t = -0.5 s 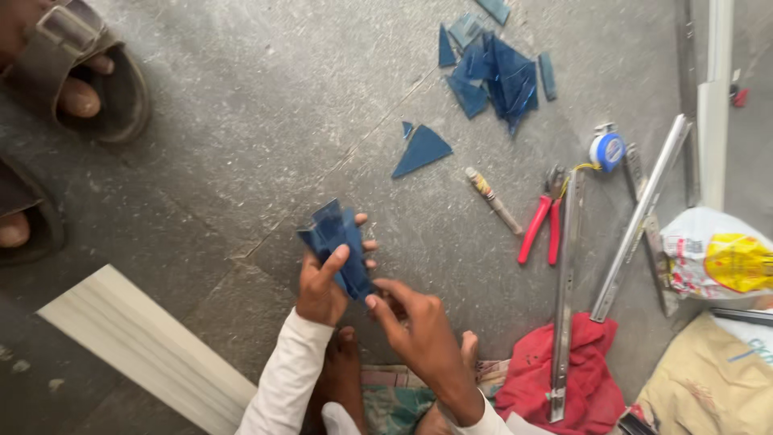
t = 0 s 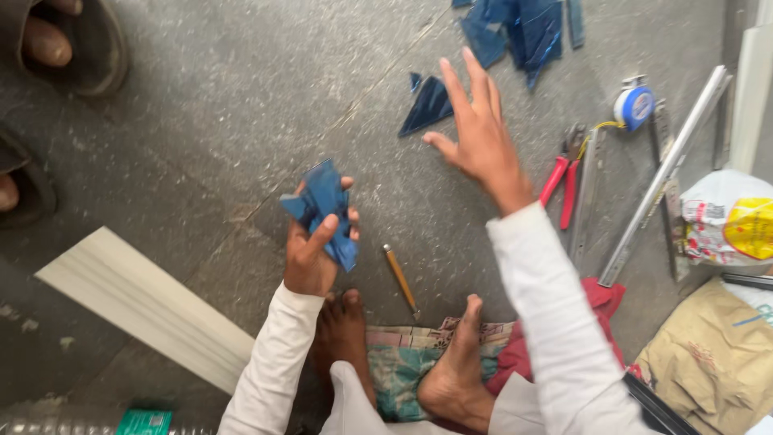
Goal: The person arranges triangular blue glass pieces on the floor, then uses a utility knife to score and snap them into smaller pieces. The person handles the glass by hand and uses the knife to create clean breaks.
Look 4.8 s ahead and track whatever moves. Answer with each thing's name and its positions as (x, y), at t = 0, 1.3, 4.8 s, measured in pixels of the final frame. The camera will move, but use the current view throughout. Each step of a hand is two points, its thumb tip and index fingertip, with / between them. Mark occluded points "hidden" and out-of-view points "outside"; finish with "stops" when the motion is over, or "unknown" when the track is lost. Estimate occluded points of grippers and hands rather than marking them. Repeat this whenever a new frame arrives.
stack of blue glass pieces: (324, 213) (336, 220) (332, 237)
triangular blue glass piece: (426, 108) (409, 196) hidden
left hand: (333, 220)/(317, 173) (305, 216)/(338, 184) (331, 242)/(330, 207)
right hand: (427, 137)/(444, 60) (435, 209)/(429, 196) unknown

